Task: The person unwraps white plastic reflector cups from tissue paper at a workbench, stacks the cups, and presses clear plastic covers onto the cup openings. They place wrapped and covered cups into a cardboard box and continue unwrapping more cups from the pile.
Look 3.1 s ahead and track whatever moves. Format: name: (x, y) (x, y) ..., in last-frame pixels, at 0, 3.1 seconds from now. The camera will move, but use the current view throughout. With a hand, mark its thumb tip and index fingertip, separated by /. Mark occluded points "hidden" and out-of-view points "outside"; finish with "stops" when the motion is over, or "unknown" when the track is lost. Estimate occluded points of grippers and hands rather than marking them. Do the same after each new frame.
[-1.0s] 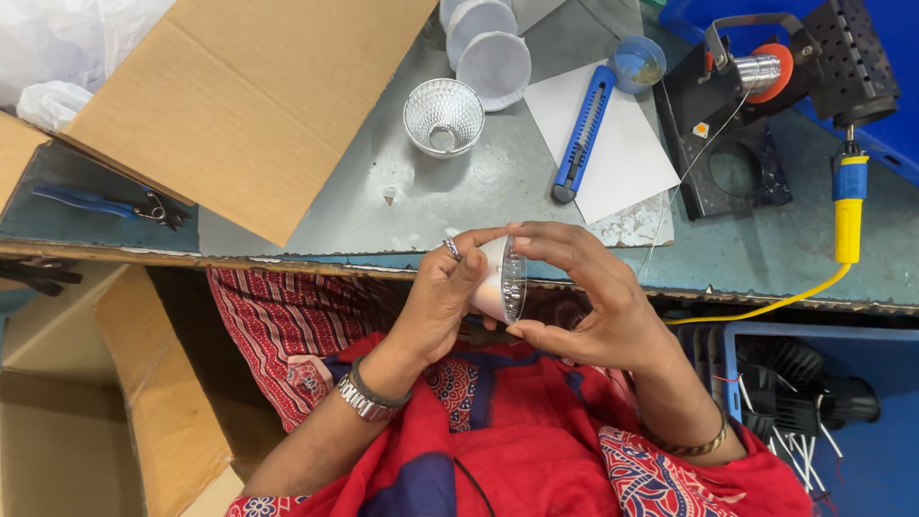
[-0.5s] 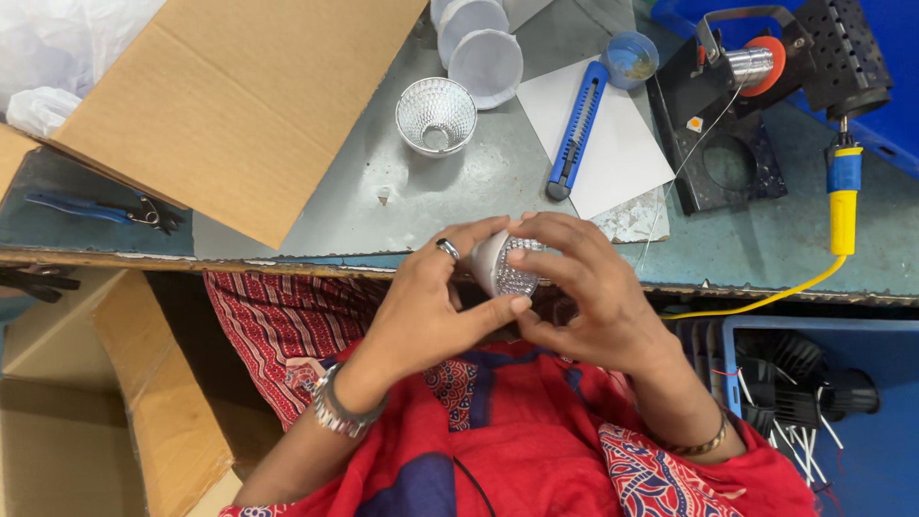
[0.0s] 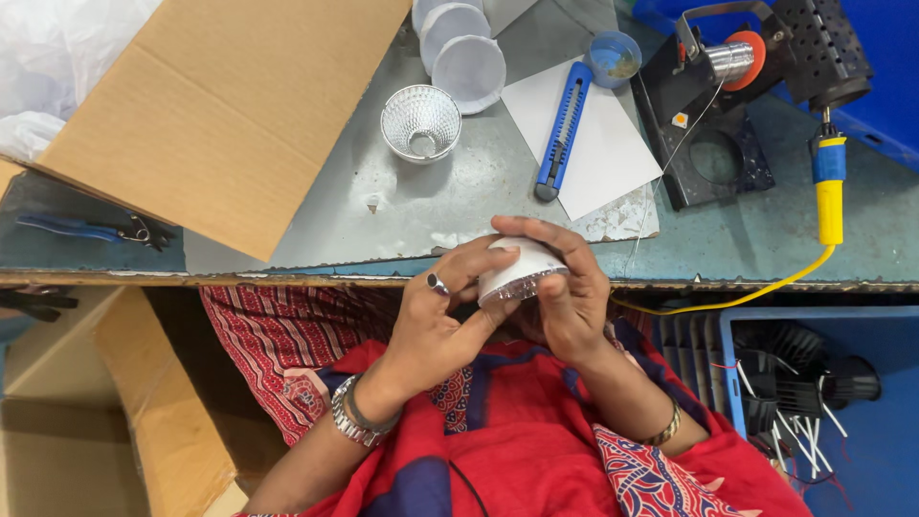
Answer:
left hand: (508, 303)/(510, 255) (266, 112)/(254, 41)
right hand: (554, 281)/(527, 229) (503, 63)/(484, 24)

